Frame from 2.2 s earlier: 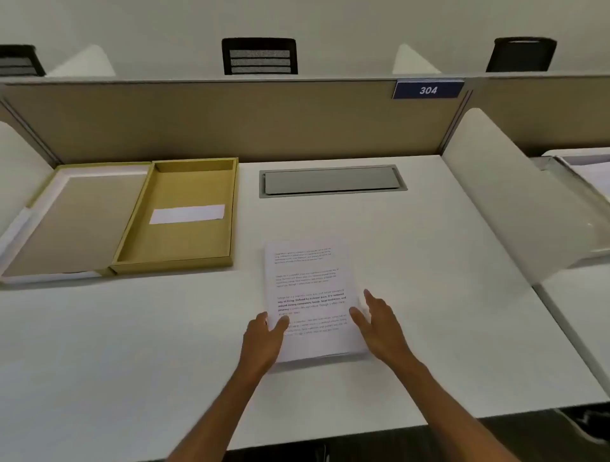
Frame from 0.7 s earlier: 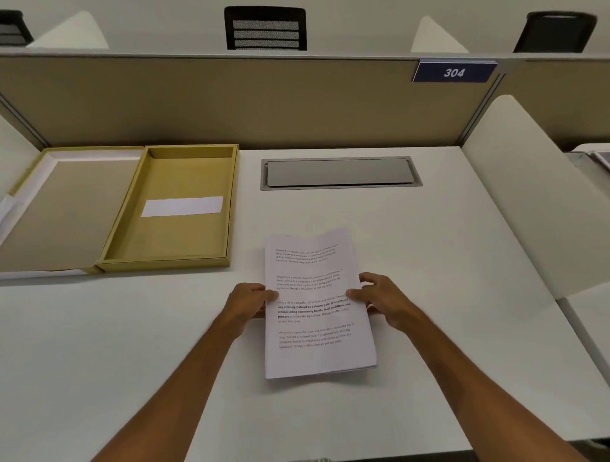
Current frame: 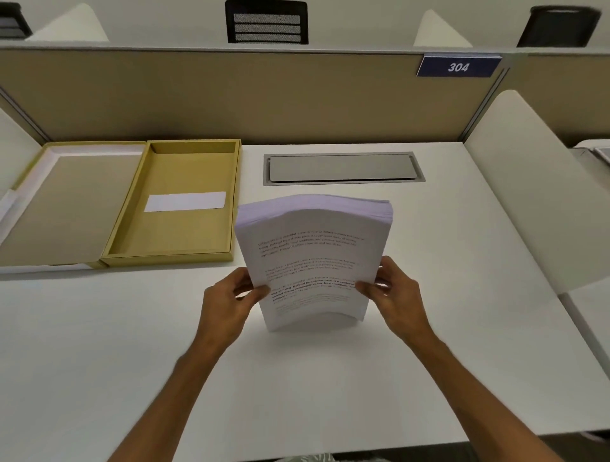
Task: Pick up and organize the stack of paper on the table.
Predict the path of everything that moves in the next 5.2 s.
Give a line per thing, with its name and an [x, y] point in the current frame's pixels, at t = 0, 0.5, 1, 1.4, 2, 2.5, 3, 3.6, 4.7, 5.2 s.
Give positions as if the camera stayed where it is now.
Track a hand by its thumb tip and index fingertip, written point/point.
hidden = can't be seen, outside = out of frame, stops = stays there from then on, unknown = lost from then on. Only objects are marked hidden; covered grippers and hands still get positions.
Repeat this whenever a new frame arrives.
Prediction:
stack of printed white paper: [314, 265] [314, 275] [314, 275] [314, 272] [314, 273] [315, 274] [317, 278] stops
left hand: [266, 288]/[263, 270] [260, 295]/[263, 279] [255, 234]/[253, 230] [243, 224]/[255, 237] [251, 224]/[258, 231] [257, 275]/[253, 253] [258, 280]/[253, 256] [268, 270]/[256, 249] [252, 230]/[261, 247] [237, 236]/[259, 251]
right hand: [358, 281]/[365, 265] [360, 289]/[361, 266] [385, 239]/[384, 227] [389, 222]/[379, 231] [373, 229]/[370, 227] [371, 273]/[373, 247] [373, 276]/[377, 253] [371, 269]/[380, 241] [376, 226]/[371, 241] [392, 231]/[372, 246]

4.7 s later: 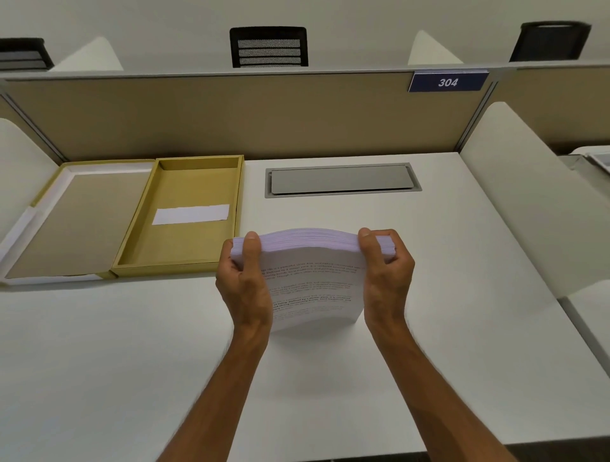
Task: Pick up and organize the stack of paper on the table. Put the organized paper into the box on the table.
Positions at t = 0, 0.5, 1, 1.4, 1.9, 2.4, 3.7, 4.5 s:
stack of printed white paper: [313, 280] [312, 281] [312, 283] [310, 283] [313, 279] [310, 285] [194, 241] [181, 200]
left hand: [249, 235]/[258, 252] [235, 241]/[256, 255] [240, 246]/[258, 251] [266, 255]/[260, 245] [254, 288]/[254, 265] [255, 299]/[254, 280] [142, 232]/[145, 230] [150, 193]/[146, 197]
right hand: [364, 230]/[361, 244] [381, 235]/[363, 250] [387, 253]/[365, 243] [354, 280]/[365, 248] [366, 283]/[366, 257] [362, 287]/[363, 263] [239, 229]/[240, 224] [211, 190]/[214, 192]

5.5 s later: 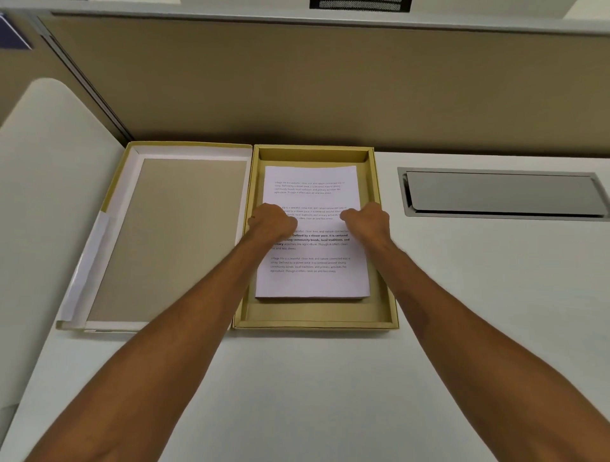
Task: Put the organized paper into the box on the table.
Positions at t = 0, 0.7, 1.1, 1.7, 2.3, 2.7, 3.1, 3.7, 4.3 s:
left hand: [290, 219]/[280, 223] [287, 208]/[280, 216] [310, 238]/[272, 207] [303, 291]/[275, 227] [318, 289]/[270, 220] [305, 233]/[263, 206] [301, 229]/[255, 206] [301, 230]/[254, 207] [233, 281]/[224, 270]
right hand: [347, 212]/[351, 219] [346, 210]/[349, 219] [346, 201]/[357, 197] [291, 169]/[309, 174] [309, 156]/[325, 153] [340, 214]/[351, 214] [338, 211]/[346, 215] [343, 213]/[350, 220] [317, 296]/[330, 265]

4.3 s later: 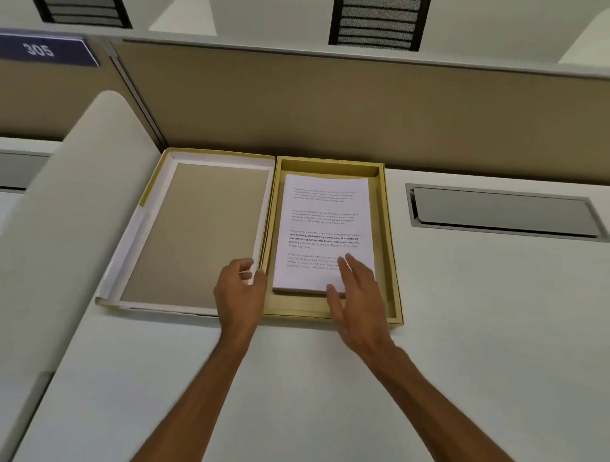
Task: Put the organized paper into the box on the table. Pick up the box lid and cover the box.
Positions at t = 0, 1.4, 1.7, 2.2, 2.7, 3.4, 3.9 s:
yellow box lid: [193, 231] [210, 193] [273, 190] [325, 225] [330, 232] [331, 237] [330, 238]
left hand: [258, 269]/[250, 259] [244, 306]/[205, 296] [268, 306]/[231, 286] [289, 328]/[276, 296] [302, 330]/[290, 304] [300, 317]/[290, 304] [304, 242]/[279, 221]
right hand: [331, 287]/[344, 261] [283, 353]/[298, 315] [281, 350]/[299, 317] [312, 327]/[342, 294] [399, 300]/[408, 306] [392, 314]/[405, 312] [369, 244]/[385, 222]

